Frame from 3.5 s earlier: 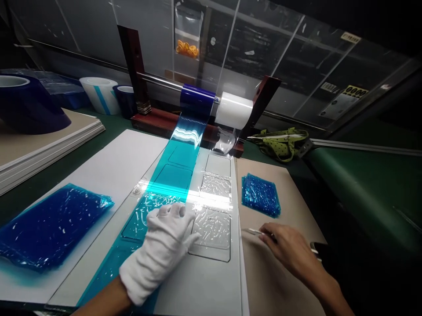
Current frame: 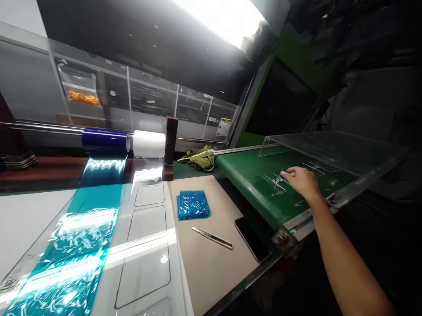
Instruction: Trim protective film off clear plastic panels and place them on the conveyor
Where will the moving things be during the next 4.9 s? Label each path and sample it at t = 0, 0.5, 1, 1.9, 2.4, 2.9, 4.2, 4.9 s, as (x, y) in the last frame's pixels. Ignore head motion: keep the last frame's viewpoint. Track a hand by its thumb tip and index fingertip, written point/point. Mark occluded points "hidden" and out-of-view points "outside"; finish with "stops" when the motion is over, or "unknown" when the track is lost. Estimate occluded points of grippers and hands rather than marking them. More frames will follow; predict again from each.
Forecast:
clear plastic panel: (269, 183) (234, 142) hidden hidden hidden hidden (91, 296) (112, 287)
clear plastic panel: (300, 176) (280, 141) outside hidden hidden (143, 216) (173, 253) (200, 218)
small clear plastic sprue: (281, 178) (255, 142) (183, 34) hidden hidden (17, 224) (120, 283) (178, 210)
right hand: (283, 173)/(286, 174) (261, 132)/(257, 140) unknown

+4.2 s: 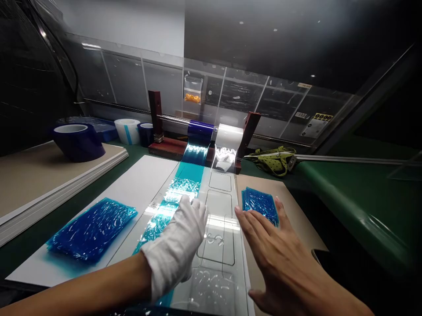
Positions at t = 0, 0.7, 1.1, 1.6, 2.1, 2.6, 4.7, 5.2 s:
metal craft knife: (274, 242) (274, 242) (274, 242) (279, 252) (284, 298) outside (309, 287) (309, 287)
clear plastic panel: (194, 235) (209, 234) (215, 243) (229, 263) (264, 293) (304, 307) (212, 232) (212, 232)
clear plastic panel: (254, 241) (271, 222) (262, 206) (260, 203) (260, 203) (260, 203) (260, 203) (257, 200)
small clear plastic sprue: (215, 240) (251, 203) (249, 195) (255, 190) hidden hidden hidden (250, 184)
left hand: (191, 257)/(206, 220) (197, 263)/(197, 203) (211, 269)/(197, 214) (218, 262)/(229, 227) (242, 277)/(256, 246) (269, 303)/(291, 257) unknown
right hand: (246, 280)/(239, 207) (271, 242)/(278, 197) (266, 213)/(270, 201) (276, 250)/(262, 250) outside outside (222, 257)/(221, 213) (252, 185)/(256, 186)

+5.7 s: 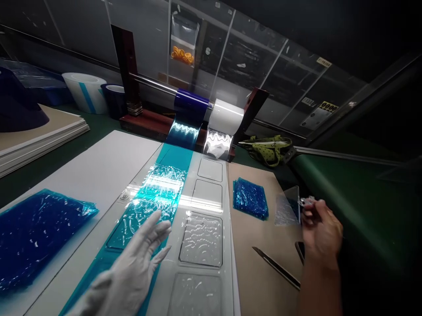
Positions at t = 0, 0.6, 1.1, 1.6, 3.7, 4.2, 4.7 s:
metal craft knife: (277, 267) (277, 267) (277, 267) (277, 267) (262, 255) (244, 301) (246, 306)
clear plastic panel: (288, 207) (231, 258) (218, 266) (220, 268) hidden (222, 300) (233, 311)
small clear plastic sprue: (306, 203) (281, 270) (259, 273) (259, 281) hidden hidden hidden
right hand: (315, 197)/(308, 203) (325, 273)/(282, 280) (268, 271)/(258, 282) (269, 264)/(252, 276) (270, 256)/(271, 256) outside unknown

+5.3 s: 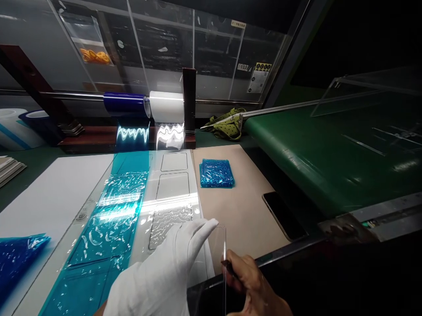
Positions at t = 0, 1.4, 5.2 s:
metal craft knife: (228, 266) (225, 271) (215, 214)
clear plastic panel: (212, 268) (209, 272) (162, 189)
left hand: (189, 247)/(214, 219) outside/(212, 226) unknown
right hand: outside/(228, 288) outside/(224, 293) (180, 199)/(180, 161)

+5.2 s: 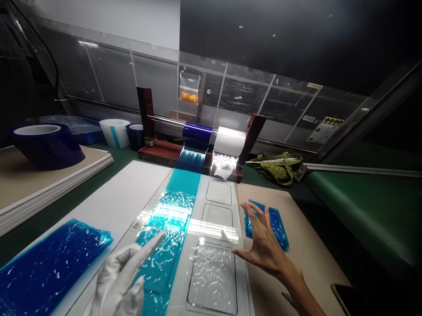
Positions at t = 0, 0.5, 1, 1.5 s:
metal craft knife: (290, 301) (303, 311) outside outside
clear plastic panel: (221, 230) (217, 222) stops
right hand: (232, 246)/(245, 203) (225, 241)/(236, 198) outside (248, 312)/outside

